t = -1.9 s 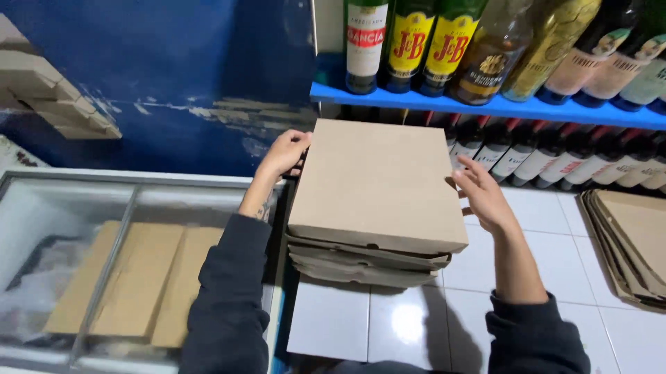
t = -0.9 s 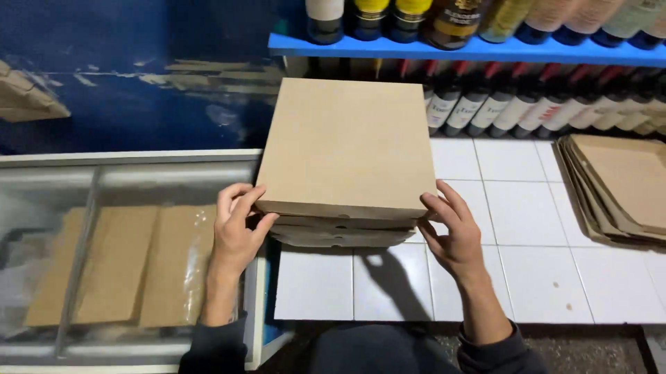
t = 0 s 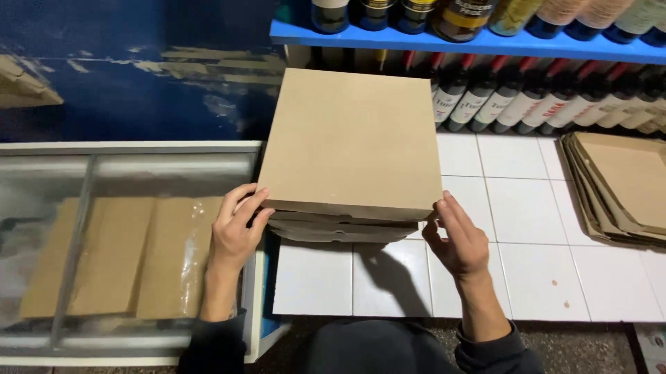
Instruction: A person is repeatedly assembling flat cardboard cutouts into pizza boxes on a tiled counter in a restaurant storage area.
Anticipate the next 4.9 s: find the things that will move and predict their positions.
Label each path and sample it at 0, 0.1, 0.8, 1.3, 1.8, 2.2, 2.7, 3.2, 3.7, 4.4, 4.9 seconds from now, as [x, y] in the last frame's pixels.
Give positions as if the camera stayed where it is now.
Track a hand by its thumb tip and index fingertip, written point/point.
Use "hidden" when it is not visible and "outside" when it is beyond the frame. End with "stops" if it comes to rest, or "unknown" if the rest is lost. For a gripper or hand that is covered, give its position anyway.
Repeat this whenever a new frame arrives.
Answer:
brown cardboard pizza box lid: [353, 139] [355, 138] [357, 138] [364, 139] [358, 137] [368, 136] [370, 139] [367, 138] [357, 142] [346, 142] [347, 141]
left hand: [271, 207]/[268, 191] [272, 207]/[269, 191] [272, 207]/[271, 191] [273, 207]/[272, 191] [336, 210]/[334, 192] [429, 216]/[435, 211] [433, 216]/[421, 221] [443, 218]/[432, 221] [421, 228]/[408, 226] [260, 189]/[261, 163] [244, 188]/[259, 166]
right hand: [436, 217]/[437, 201] [440, 217]/[437, 201] [441, 205]/[449, 184] [447, 209]/[456, 176] [431, 207]/[447, 180] [435, 204]/[450, 178] [438, 206]/[449, 180] [442, 202]/[450, 178] [431, 214]/[438, 192] [441, 194]/[430, 167] [447, 206]/[418, 185]

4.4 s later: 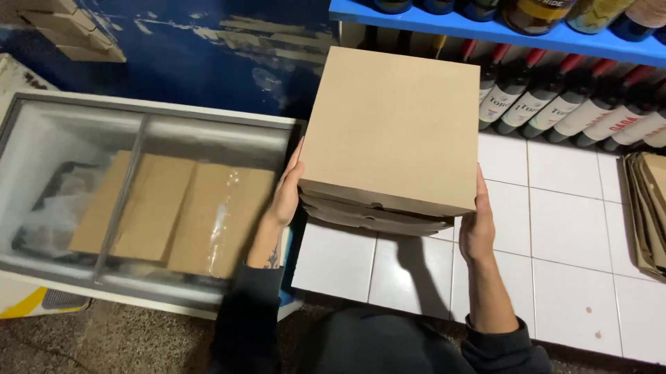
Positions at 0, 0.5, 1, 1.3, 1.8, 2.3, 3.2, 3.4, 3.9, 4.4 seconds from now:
brown cardboard pizza box lid: [395, 127] [395, 128] [395, 137] [386, 136] [376, 139] stops
brown cardboard tray with round hole: outside outside outside outside outside outside outside outside outside [524, 230]
left hand: [302, 163]/[306, 138] [286, 160]/[302, 141] [305, 211]/[311, 201] [290, 218]/[288, 214] [420, 271]/[418, 285] [611, 302]/[605, 308] outside outside outside/[650, 247] [532, 302]/[505, 281]
right hand: [486, 194]/[478, 165] [488, 209]/[459, 183] [450, 221]/[433, 204] [452, 223]/[440, 210] [539, 299]/[525, 291] outside outside outside outside [618, 308]/[613, 297]

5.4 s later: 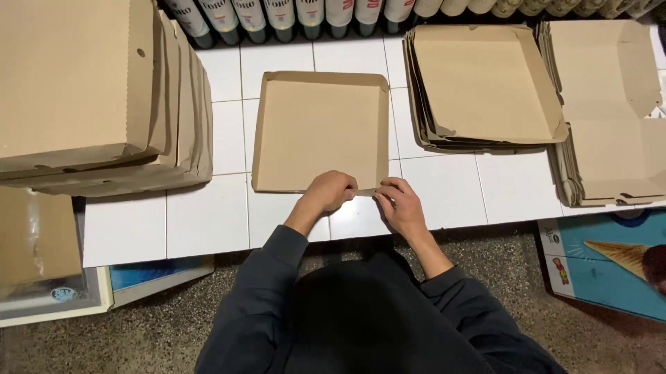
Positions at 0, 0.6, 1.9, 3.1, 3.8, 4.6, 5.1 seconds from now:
brown cardboard tray with round hole: [322, 133] [314, 140] [307, 140] [310, 141] [307, 158] [307, 137] [311, 133]
left hand: [353, 195]/[354, 194] [316, 194]/[331, 191] [346, 197]/[348, 195] [346, 201]/[346, 198] [353, 209]/[355, 198] [333, 193]/[330, 193] [334, 191]/[333, 191]
right hand: [377, 194]/[377, 193] [365, 204]/[361, 195] [370, 194]/[371, 191] [373, 203]/[371, 198] [374, 201]/[370, 192] [385, 185]/[375, 178] [373, 188]/[374, 185]

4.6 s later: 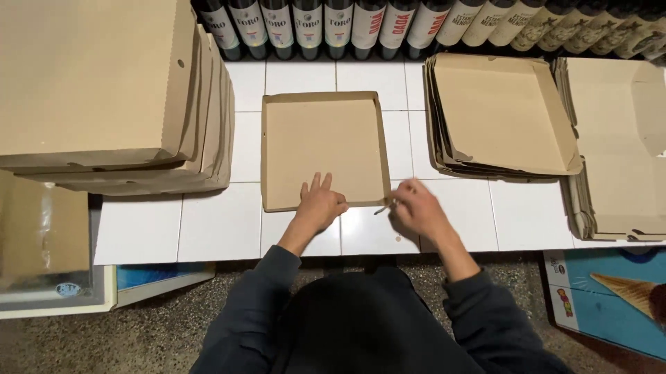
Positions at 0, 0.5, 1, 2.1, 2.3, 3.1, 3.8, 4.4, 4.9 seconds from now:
brown cardboard tray with round hole: [324, 151] [328, 147] [326, 152] [352, 155] [336, 132] [109, 54] [135, 81] stops
left hand: [347, 207]/[344, 207] [348, 206]/[346, 206] [353, 220]/[353, 207] [284, 232]/[274, 204] [250, 240]/[231, 201] outside outside [339, 212]/[345, 209] [449, 173]/[459, 159]
right hand: [399, 203]/[389, 196] [386, 206]/[387, 203] [387, 210]/[387, 199] [431, 204]/[433, 186] [433, 199]/[433, 177] [163, 134]/[175, 88] [188, 133]/[201, 99] [377, 239]/[374, 230] [464, 274]/[458, 264]

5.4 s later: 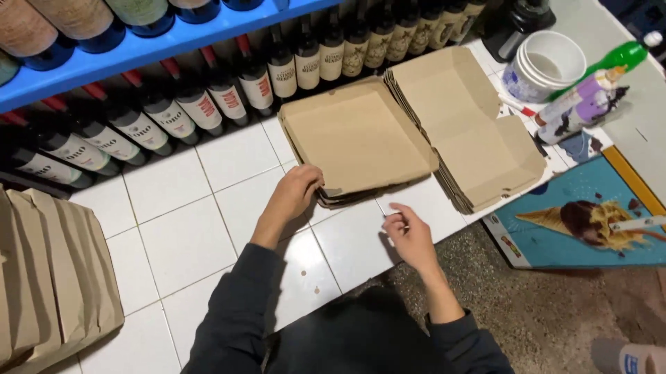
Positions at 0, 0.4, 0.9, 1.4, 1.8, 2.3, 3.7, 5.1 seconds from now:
brown cardboard tray with notched edges: [358, 138] [323, 168] [261, 222] [230, 233] [239, 215] [269, 220] [266, 222] [271, 216]
left hand: [318, 186]/[320, 185] [269, 218]/[273, 218] [209, 317]/[218, 321] [194, 328]/[199, 327] [218, 325]/[217, 321] [215, 316]/[216, 314] [212, 313]/[211, 310] [233, 311]/[229, 312]
right hand: [387, 229]/[391, 209] [426, 192]/[431, 178] [355, 242]/[343, 225] [296, 266]/[291, 248] [243, 313]/[234, 304] [229, 308]/[228, 304] [235, 310]/[234, 302] [239, 310]/[240, 306]

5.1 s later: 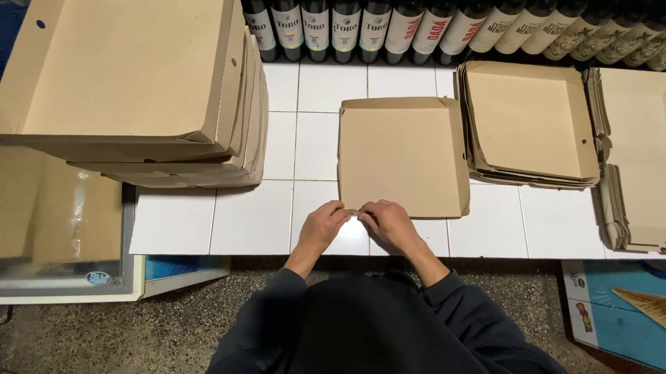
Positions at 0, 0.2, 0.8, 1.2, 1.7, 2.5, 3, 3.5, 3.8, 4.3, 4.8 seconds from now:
brown cardboard tray with notched edges: [403, 157] [403, 159] [379, 163] [373, 154] [397, 161] [389, 155] [379, 153] [399, 163] [401, 163] [397, 162] [372, 164]
left hand: [348, 217]/[345, 217] [344, 215]/[341, 215] [351, 228]/[363, 204] [320, 192]/[326, 182] [332, 209]/[334, 208] [327, 204]/[333, 193] [337, 217]/[340, 201] [337, 212]/[337, 212] [346, 214]/[343, 212] [333, 212]/[338, 203] [315, 193]/[322, 184]
right hand: [361, 217]/[360, 215] [363, 217]/[362, 215] [362, 233]/[354, 223] [379, 224]/[377, 219] [363, 215]/[360, 212] [384, 220]/[389, 218] [374, 219]/[374, 214] [366, 217]/[365, 216] [366, 218]/[366, 216] [379, 222]/[383, 216] [375, 239]/[371, 224]

